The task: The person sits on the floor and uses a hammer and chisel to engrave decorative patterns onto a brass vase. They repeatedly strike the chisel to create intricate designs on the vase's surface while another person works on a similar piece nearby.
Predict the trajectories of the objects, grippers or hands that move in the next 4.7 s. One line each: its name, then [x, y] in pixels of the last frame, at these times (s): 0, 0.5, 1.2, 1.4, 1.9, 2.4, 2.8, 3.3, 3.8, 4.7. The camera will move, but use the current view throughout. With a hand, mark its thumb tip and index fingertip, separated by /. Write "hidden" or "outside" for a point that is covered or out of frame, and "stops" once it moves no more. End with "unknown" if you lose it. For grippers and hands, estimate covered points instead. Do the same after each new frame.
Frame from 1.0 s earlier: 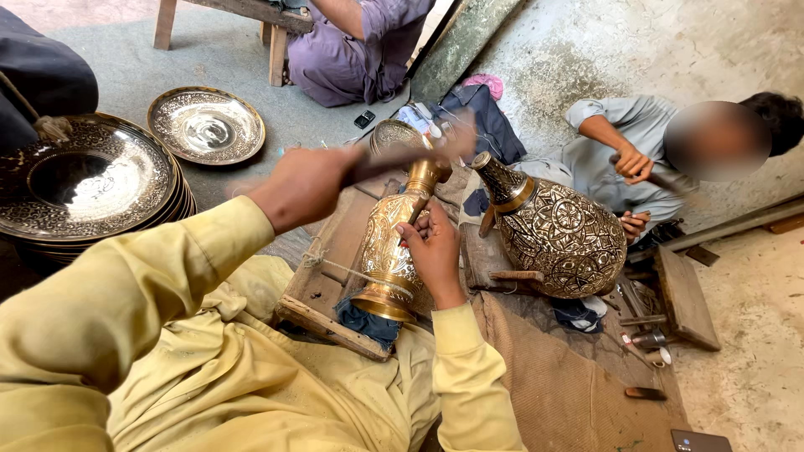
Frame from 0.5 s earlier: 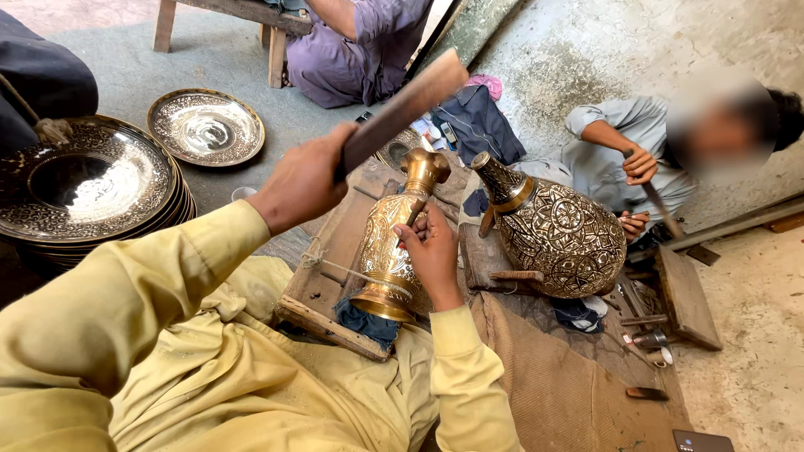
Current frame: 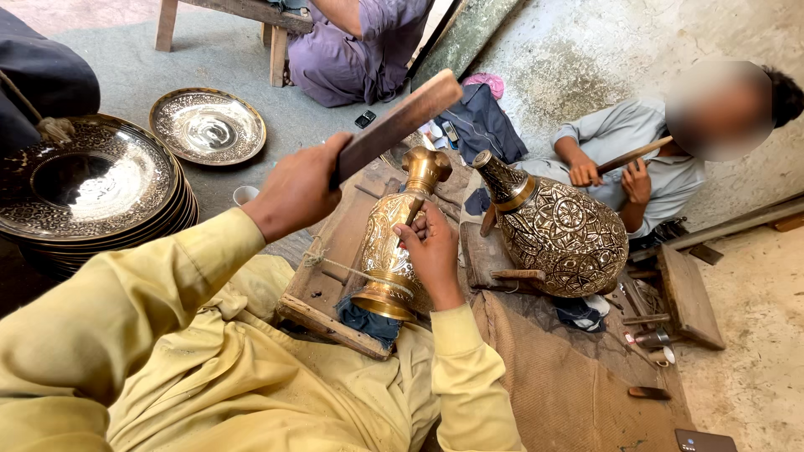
flat wooden striking stick: [371, 142] [370, 139] [342, 173] [324, 189] [324, 194] [329, 195] [359, 154] [332, 189] [337, 193] [369, 186]
small metal chisel: [410, 221] [409, 221] [408, 224] [408, 224] [407, 226] [405, 228] [405, 232] [406, 231] [404, 235] [410, 241]
left hand: [332, 182]/[353, 156] [328, 184]/[352, 154] [323, 187]/[350, 156] [319, 188]/[344, 169] [321, 195]/[343, 180] [321, 193]/[351, 172] [331, 201]/[344, 156] [317, 199]/[342, 164] [324, 206]/[346, 175] [334, 217]/[356, 176]
right hand: [397, 226]/[407, 210] [396, 228]/[406, 216] [397, 230]/[406, 212] [395, 228]/[407, 218] [393, 230]/[406, 226] [392, 230]/[407, 232] [393, 237]/[404, 224] [393, 239]/[405, 223] [391, 242]/[405, 236] [393, 248]/[405, 240]

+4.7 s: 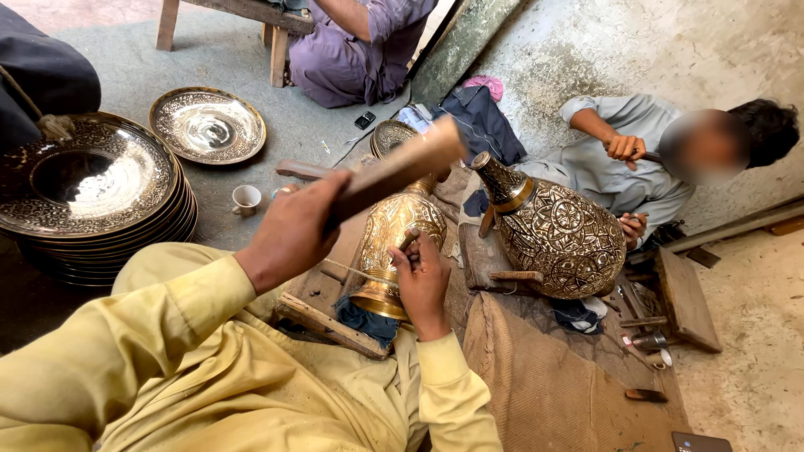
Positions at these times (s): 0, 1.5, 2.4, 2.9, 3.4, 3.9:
flat wooden striking stick: [368, 187] [289, 227] [355, 204] [385, 167] [470, 140] [477, 145]
small metal chisel: [408, 242] [407, 259] [480, 232] [465, 236] [464, 239] [460, 246]
shiny engraved brass vase: [396, 240] [396, 240] [410, 227] [409, 217] stops
left hand: [333, 217]/[355, 177] [265, 241]/[292, 207] [376, 208]/[373, 206] [358, 187]/[378, 157] [480, 160]/[522, 144] [491, 180]/[520, 166]
right hand: [392, 249]/[403, 241] [396, 252]/[402, 246] [476, 223]/[482, 227] [450, 222]/[463, 231] [453, 222]/[461, 235] [448, 228]/[456, 239]

